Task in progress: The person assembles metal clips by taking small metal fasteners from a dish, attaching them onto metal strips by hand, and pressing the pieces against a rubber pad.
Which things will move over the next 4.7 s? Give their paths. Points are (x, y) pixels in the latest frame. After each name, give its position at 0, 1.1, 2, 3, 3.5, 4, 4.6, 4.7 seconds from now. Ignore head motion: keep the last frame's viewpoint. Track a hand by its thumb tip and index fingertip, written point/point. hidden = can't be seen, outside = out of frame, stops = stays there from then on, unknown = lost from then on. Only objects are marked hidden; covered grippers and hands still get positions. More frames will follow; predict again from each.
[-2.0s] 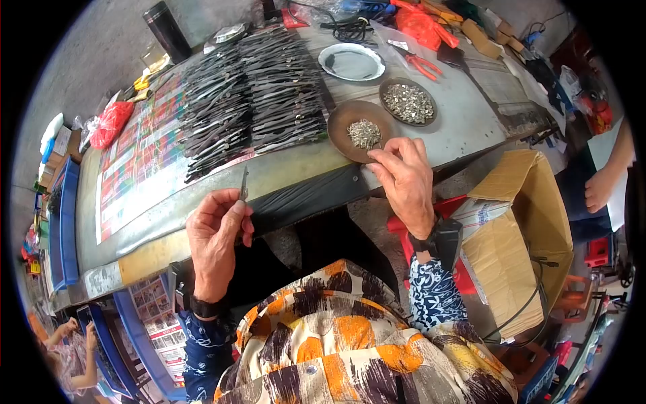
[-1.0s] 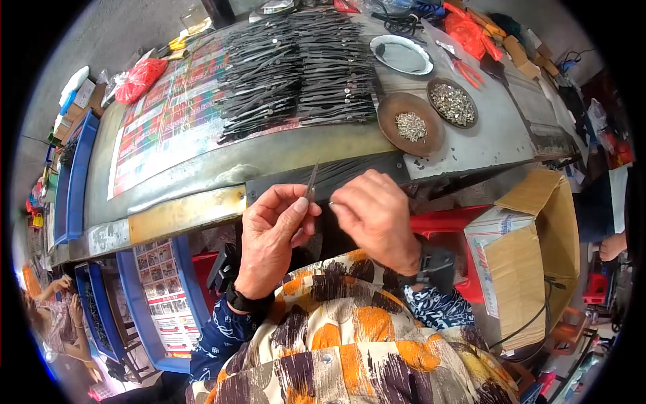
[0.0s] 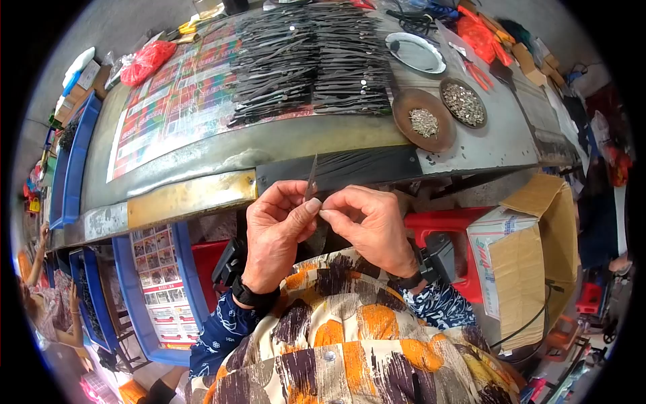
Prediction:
dark metal clip strip: (311, 187) (313, 197) (328, 192) (328, 181) (327, 188) (321, 191) (313, 199) (311, 200)
left hand: (314, 203)/(311, 187) (313, 212)/(314, 193) (323, 206)/(321, 179) (324, 194)/(326, 175) (323, 201)/(325, 182) (315, 205)/(319, 188) (305, 213)/(308, 193) (304, 212)/(307, 193)
right hand: (326, 212)/(332, 209) (329, 184)/(334, 181) (331, 185)/(329, 181) (464, 127)/(467, 120) (471, 120)/(471, 115) (460, 126)/(462, 119) (324, 201)/(322, 192) (320, 201)/(320, 193)

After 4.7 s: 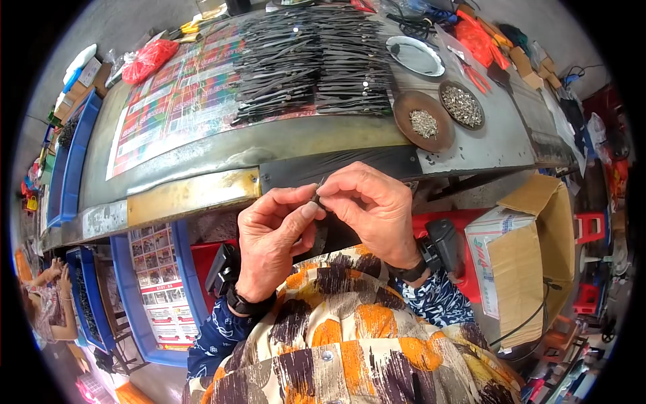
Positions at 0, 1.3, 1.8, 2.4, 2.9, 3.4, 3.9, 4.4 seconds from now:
dark metal clip strip: (316, 196) (324, 200) (322, 201) (316, 194) (317, 193) (315, 198) (279, 174) hidden
left hand: (309, 209)/(312, 189) (308, 213)/(316, 200) (310, 219)/(317, 197) (309, 211)/(311, 191) (310, 209)/(312, 190) (306, 217)/(311, 195) (266, 187)/(275, 175) (328, 170)/(342, 154)
right hand: (325, 198)/(326, 190) (338, 205)/(340, 187) (339, 208)/(343, 201) (323, 199)/(330, 186) (316, 199)/(330, 160) (320, 179)/(342, 128) (365, 154)/(373, 135) (367, 154)/(375, 137)

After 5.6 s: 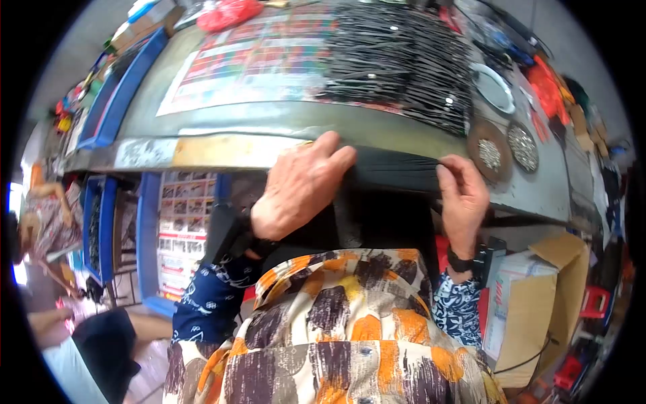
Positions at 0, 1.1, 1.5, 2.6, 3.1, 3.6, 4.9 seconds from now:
dark metal clip strip: hidden (189, 251) (202, 281) (229, 151) (255, 127) hidden (238, 120)
dark brown dish: (490, 153) (490, 153) (490, 153) (490, 153) (490, 153) (490, 153) (413, 154)
heap of small silver rivets: (489, 155) (489, 155) (489, 155) (489, 155) (489, 155) (489, 155) (412, 156)
left hand: (334, 167)/(339, 163) (189, 253)/(191, 252) (201, 267)/(201, 267) (226, 157)/(225, 152) (252, 131)/(251, 125) (250, 112)/(249, 105) (396, 139)/(391, 127)
right hand: (441, 167)/(443, 161) (446, 163)/(446, 157) (447, 162)/(448, 156) (455, 166)/(459, 164) (490, 113)/(494, 108) (532, 139)/(532, 141) (455, 160)/(456, 151)

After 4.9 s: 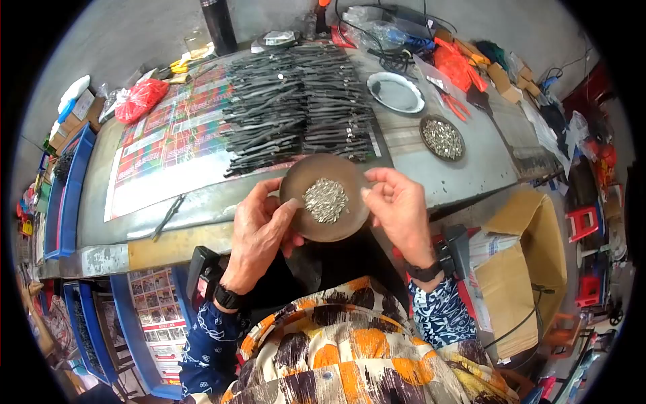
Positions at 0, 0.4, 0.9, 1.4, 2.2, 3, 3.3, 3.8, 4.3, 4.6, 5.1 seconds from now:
dark brown dish: (325, 198) (271, 196) (273, 198) (272, 199) (274, 201) (275, 203) (275, 204) (273, 201) (271, 200) (271, 191) (336, 159)
light tan dish: hidden hidden (288, 39) (288, 39) (293, 39) (292, 27) (292, 24) (322, 8) (349, 5) (370, 100) (402, 172)
heap of small silver rivets: (325, 200) (273, 198) (276, 203) (275, 204) (277, 207) (278, 208) (278, 209) (276, 206) (273, 202) (273, 193) (335, 161)
left hand: (295, 200)/(292, 186) (238, 197)/(241, 186) (238, 202)/(238, 187) (240, 204)/(236, 184) (240, 207)/(238, 190) (239, 209)/(239, 191) (239, 209)/(239, 191) (238, 204)/(238, 187) (234, 201)/(235, 185) (235, 193)/(236, 180) (308, 154)/(309, 143)
right hand: (362, 192)/(363, 181) (328, 70)/(339, 68) (289, 38)/(298, 29) (300, 34)/(309, 30) (307, 35)/(311, 36) (305, 14)/(311, 17) (301, 15)/(310, 15) outside outside/(384, 2) (410, 92)/(410, 101) (436, 174)/(435, 181)

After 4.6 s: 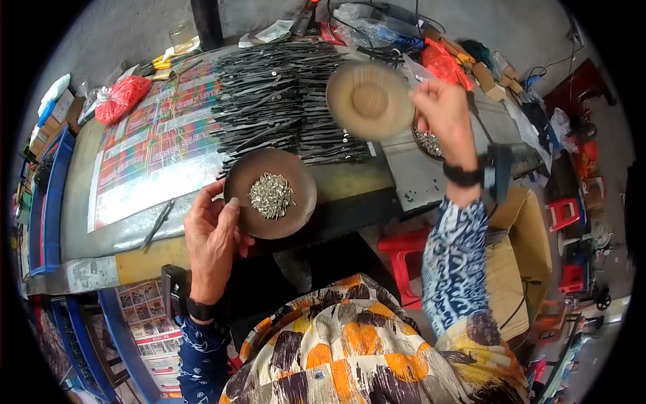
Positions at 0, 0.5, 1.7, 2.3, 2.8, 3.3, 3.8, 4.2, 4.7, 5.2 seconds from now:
dark metal clip strip: (157, 224) (157, 224) (157, 224) hidden hidden (134, 222) (174, 201) (172, 206) stops
dark brown dish: (270, 194) (336, 160) (402, 134) (206, 193) (182, 202) stops
light tan dish: (369, 100) (396, 171) (398, 166) (403, 163) stops
heap of small silver rivets: (271, 196) (332, 162) (390, 163) (399, 161) stops
left hand: (235, 199)/(234, 184) (314, 156)/(312, 144) (397, 142)/(411, 115) (179, 213)/(175, 196) (144, 234)/(136, 218) (131, 239)/(131, 241) (172, 203)/(173, 196) (256, 182)/(259, 174) (265, 164)/(269, 155) (262, 164)/(263, 160)
right hand: (412, 94)/(411, 104) (431, 173)/(429, 180) (435, 167)/(436, 173) (407, 178)/(411, 172) (402, 180)/(406, 175) (403, 187)/(407, 183) (415, 189)/(422, 176) (409, 196)/(414, 180) (409, 193)/(411, 187) (411, 189)/(416, 188)

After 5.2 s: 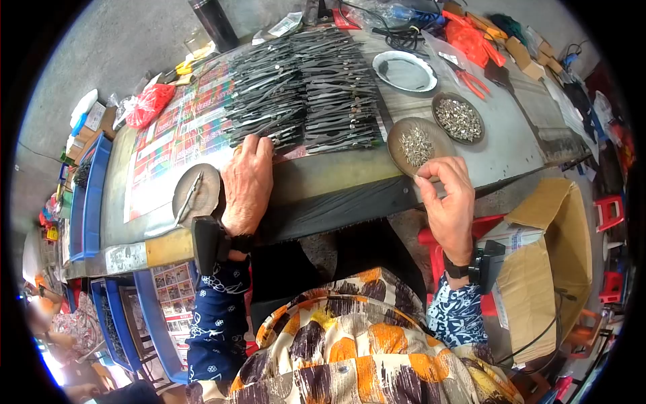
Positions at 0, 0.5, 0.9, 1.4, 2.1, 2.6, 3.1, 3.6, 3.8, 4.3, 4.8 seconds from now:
dark metal clip strip: hidden (274, 152) (264, 153) (313, 240) (313, 240) (316, 239) (321, 236) (327, 245) (340, 240) (332, 223) (343, 222)
left hand: (266, 156)/(265, 152) (261, 168)/(262, 163) (253, 163)/(257, 146) (307, 245)/(316, 229) (308, 249)/(312, 226) (313, 253)/(314, 227) (316, 251)/(318, 226) (330, 253)/(326, 226) (331, 247)/(337, 226) (324, 235)/(334, 213) (334, 235)/(342, 216)
right hand: (421, 178)/(425, 176) (370, 197)/(377, 195) (361, 205)/(367, 200) (330, 227)/(334, 220) (327, 233)/(329, 227) (327, 233)/(330, 227) (325, 231)/(329, 222) (333, 229)/(329, 228) (351, 230)/(347, 225) (466, 146)/(467, 134) (459, 143)/(462, 136)

